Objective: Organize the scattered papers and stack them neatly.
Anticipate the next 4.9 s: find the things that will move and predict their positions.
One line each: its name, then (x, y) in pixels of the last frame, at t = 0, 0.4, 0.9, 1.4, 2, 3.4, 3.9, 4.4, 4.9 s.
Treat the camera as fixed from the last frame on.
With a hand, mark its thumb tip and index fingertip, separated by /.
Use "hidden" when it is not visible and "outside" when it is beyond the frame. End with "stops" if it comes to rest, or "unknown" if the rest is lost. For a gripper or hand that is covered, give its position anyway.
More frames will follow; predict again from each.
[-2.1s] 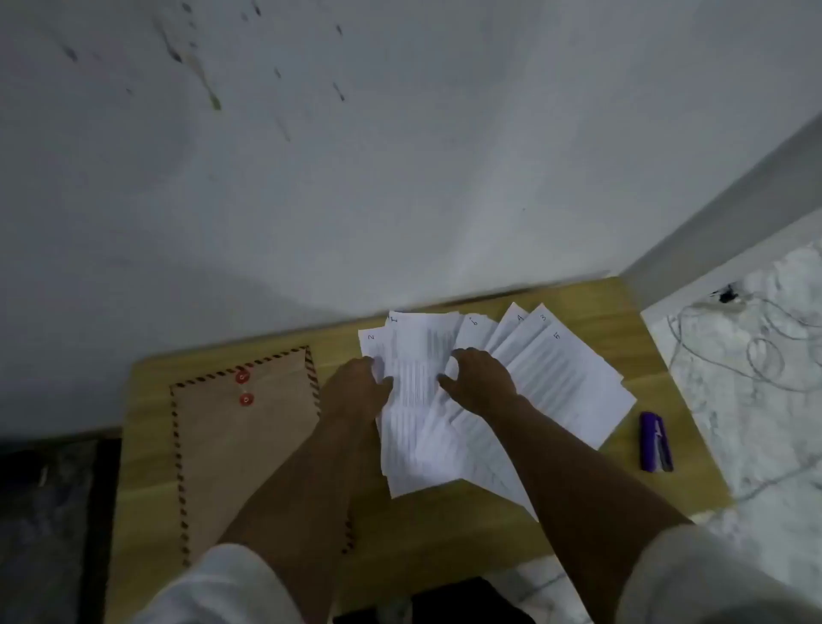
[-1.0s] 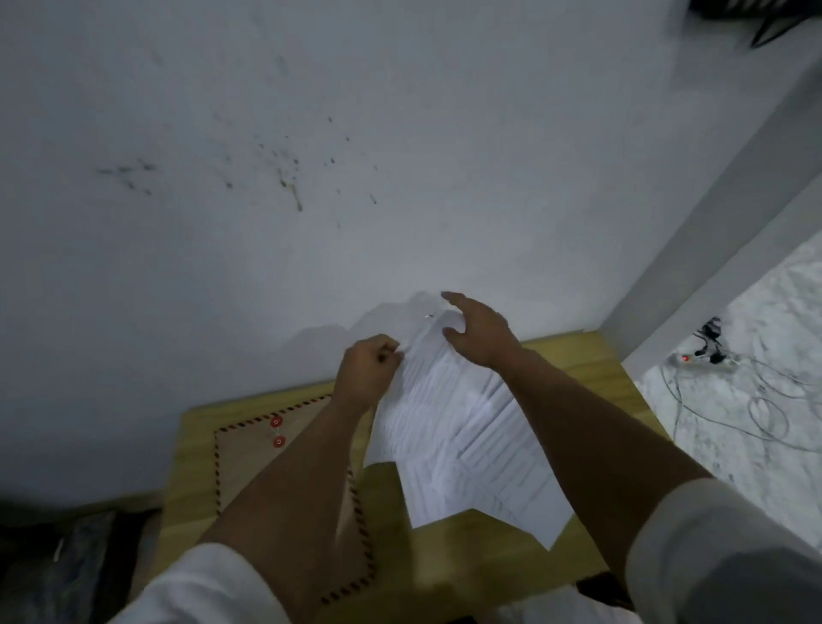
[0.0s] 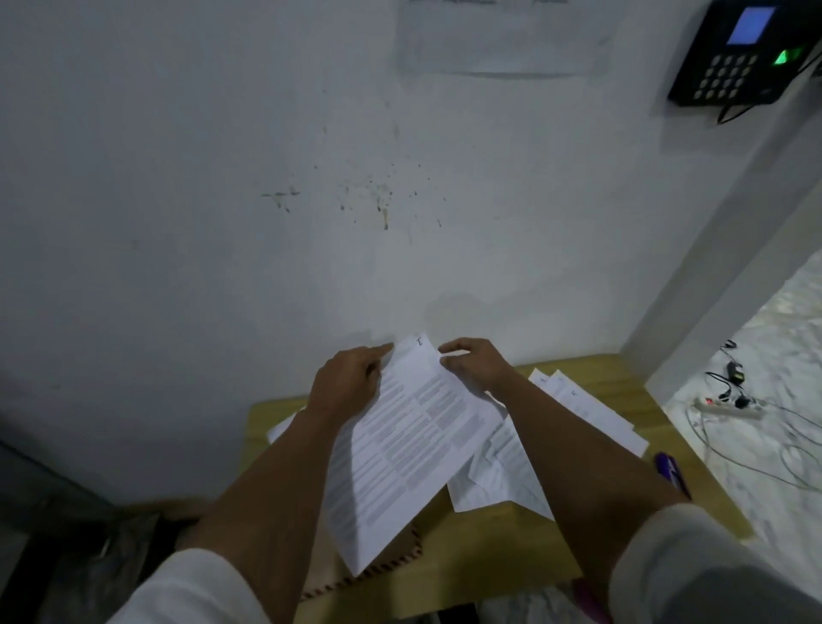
white printed sheet: (392, 450) (395, 470) (389, 467) (387, 469) (363, 470) (399, 399) (491, 436) (515, 432) (517, 409)
white printed sheet: (467, 482) (467, 482) (467, 452) (462, 457) (429, 395) hidden hidden hidden hidden
white printed sheet: (544, 398) (544, 398) (544, 398) (544, 398) hidden hidden hidden hidden (582, 424)
left hand: (373, 362)/(391, 343) (376, 402)/(388, 397) (361, 404)/(371, 398) (358, 409)/(364, 412) (332, 401)/(344, 400) (375, 318)/(374, 302) (454, 379)/(479, 355) (492, 394)/(507, 386) (489, 381)/(508, 360)
right hand: (445, 364)/(443, 359) (449, 392)/(447, 384) (438, 407)/(430, 380) (434, 404)/(432, 386) (423, 336)/(419, 341) (431, 289)/(422, 285) (531, 372)/(526, 372) (566, 393)/(562, 392) (558, 380)/(560, 371)

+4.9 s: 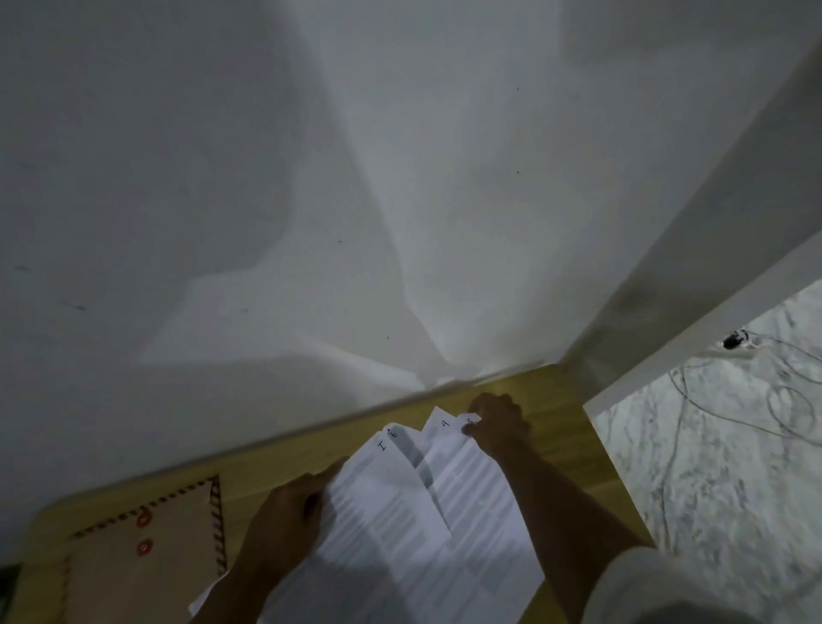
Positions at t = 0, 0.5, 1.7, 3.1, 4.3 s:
white printed sheet: (353, 553) (339, 561) outside (349, 560) (311, 545)
white printed sheet: (495, 489) (467, 491) hidden hidden hidden
white printed sheet: (443, 444) hidden hidden (442, 459) (440, 470)
left hand: (322, 494)/(352, 459) (299, 500)/(334, 472) outside (321, 502)/(334, 457) (280, 499)/(307, 449)
right hand: (465, 427)/(471, 409) (462, 391)/(463, 392) (4, 615)/(31, 565) (455, 443)/(451, 427) (414, 400)/(408, 397)

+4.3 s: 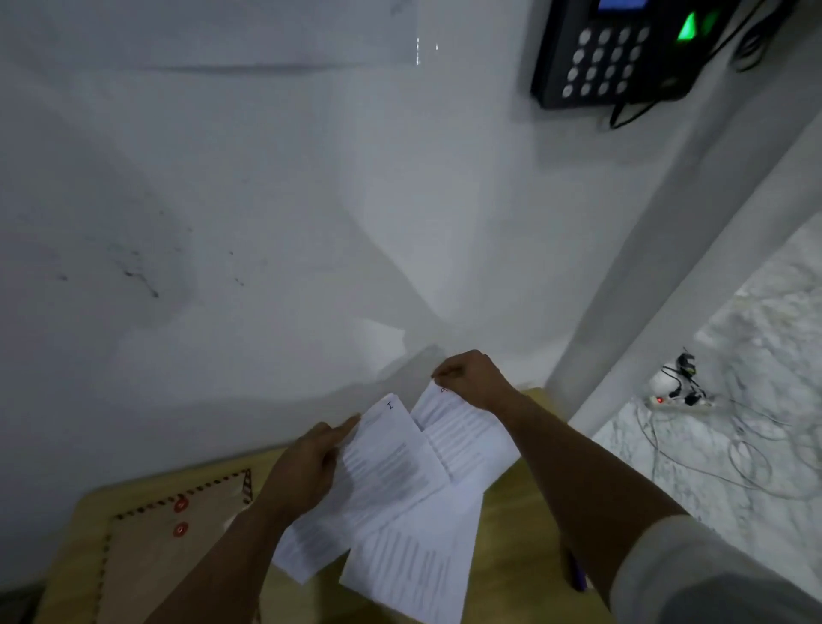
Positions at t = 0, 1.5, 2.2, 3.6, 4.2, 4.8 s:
white printed sheet: (357, 486) (207, 588) (201, 554) (367, 533) (375, 536) (333, 523)
white printed sheet: (472, 532) (472, 532) (472, 532) (472, 532) (494, 544) (474, 535)
left hand: (333, 451)/(357, 412) (158, 447)/(186, 400) (160, 434)/(170, 372) (358, 463)/(378, 429) (351, 478)/(368, 441) (314, 476)/(335, 436)
right hand: (435, 382)/(431, 380) (242, 384)/(232, 378) (216, 374)/(208, 333) (519, 470)/(519, 465) (515, 504)/(543, 480) (518, 485)/(513, 489)

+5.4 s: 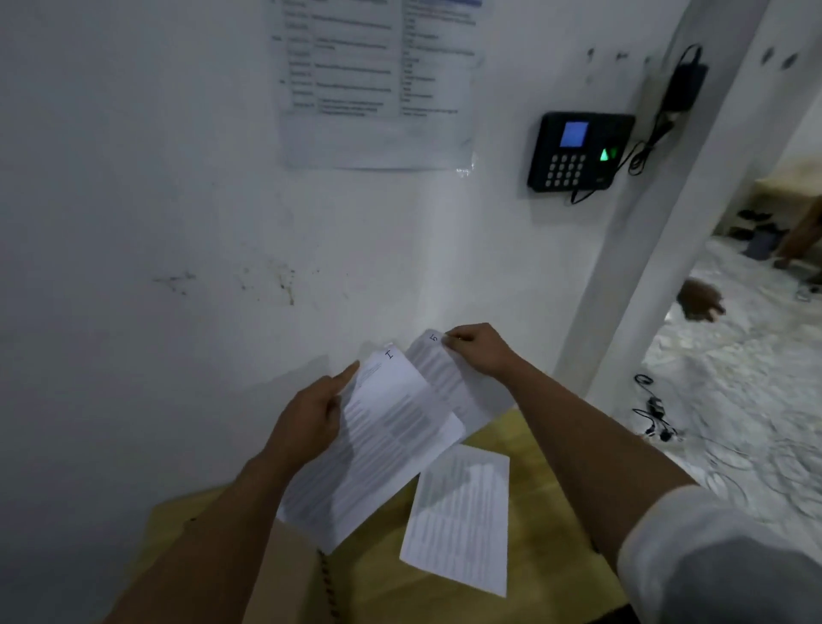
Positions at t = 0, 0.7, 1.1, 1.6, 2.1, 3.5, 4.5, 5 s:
white printed sheet: (362, 444) (337, 438) (362, 422) (406, 436) (396, 500) (344, 533) (305, 557) (312, 469)
white printed sheet: (460, 517) (460, 517) (460, 517) (460, 517) (463, 514) (447, 558) (418, 587) (408, 402)
left hand: (334, 401)/(352, 360) (299, 364)/(301, 320) (330, 355)/(328, 362) (373, 379)/(385, 345) (374, 473)/(387, 441) (329, 497)/(348, 465) (295, 516)/(326, 475) (289, 415)/(321, 373)
right hand: (445, 339)/(442, 347) (356, 336)/(357, 335) (387, 326)/(386, 324) (443, 362)/(442, 359) (466, 450)/(466, 439) (465, 516)/(485, 491) (462, 535)/(465, 529) (424, 363)/(413, 363)

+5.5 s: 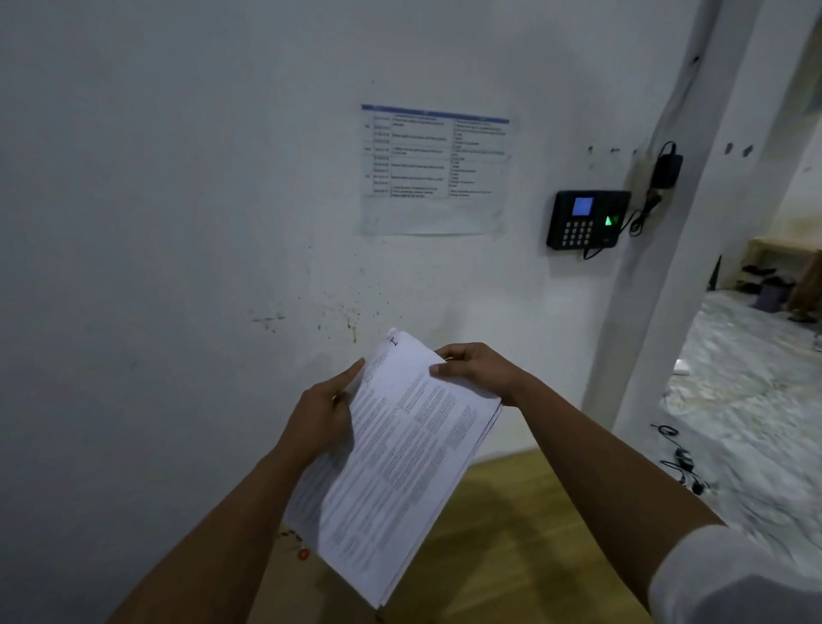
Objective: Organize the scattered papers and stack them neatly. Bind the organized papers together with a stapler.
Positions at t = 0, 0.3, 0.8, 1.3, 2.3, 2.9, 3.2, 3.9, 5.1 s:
white printed sheet: (388, 463) (393, 462) (426, 432) (472, 431) (502, 443) (513, 440) (521, 446) (528, 445) (521, 572)
purple stapler: (636, 559) (636, 559) (636, 559) (636, 559) (636, 559) (636, 559) (636, 559) (636, 559) (628, 544)
left hand: (345, 393)/(362, 356) (364, 394)/(348, 354) (388, 388)/(392, 398) (426, 409)/(433, 401) (459, 422)/(455, 401) (490, 405)/(486, 376) (493, 409)/(494, 380) (506, 405)/(513, 376) (512, 519)/(519, 506)
right hand: (434, 370)/(430, 369) (433, 376)/(426, 374) (470, 365)/(469, 358) (504, 406)/(505, 403) (521, 422)/(511, 418) (530, 383)/(523, 385) (533, 380)/(525, 385) (538, 370)/(532, 373) (620, 554)/(636, 545)

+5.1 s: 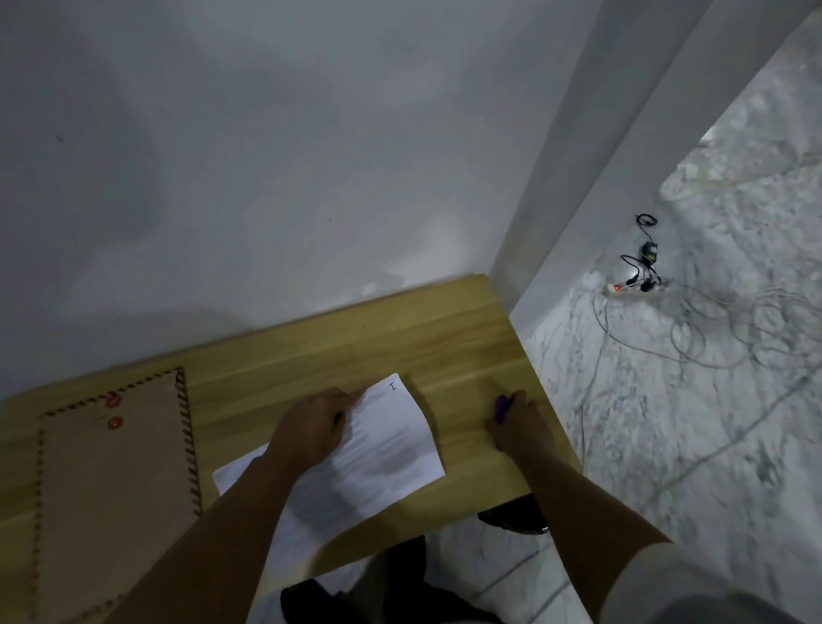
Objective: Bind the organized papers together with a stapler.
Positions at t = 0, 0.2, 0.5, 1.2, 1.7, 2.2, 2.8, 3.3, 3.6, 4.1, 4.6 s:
white printed sheet: (337, 473) (340, 480) (324, 454) (279, 418) (295, 416) (306, 412) (315, 408) (329, 417) (333, 417) (330, 418) (334, 428)
purple stapler: (502, 412) (490, 417) (469, 368) (415, 303) (446, 310) (454, 336) (457, 337) (454, 346) (457, 351) (452, 350) (439, 351)
left hand: (342, 410)/(364, 386) (338, 417)/(360, 390) (324, 401)/(350, 377) (268, 333)/(300, 310) (289, 321)/(325, 302) (299, 313)/(337, 292) (312, 310)/(352, 291) (331, 320)/(371, 305) (338, 325)/(375, 309) (341, 331)/(377, 316) (341, 351)/(371, 335)
right hand: (489, 422)/(513, 410) (482, 417)/(495, 412) (464, 354)/(479, 363) (428, 281)/(410, 290) (442, 287)/(420, 300) (430, 308)/(421, 299) (436, 325)/(418, 303) (431, 334)/(419, 314) (429, 335)/(418, 321) (424, 337)/(421, 331) (418, 347)/(415, 340)

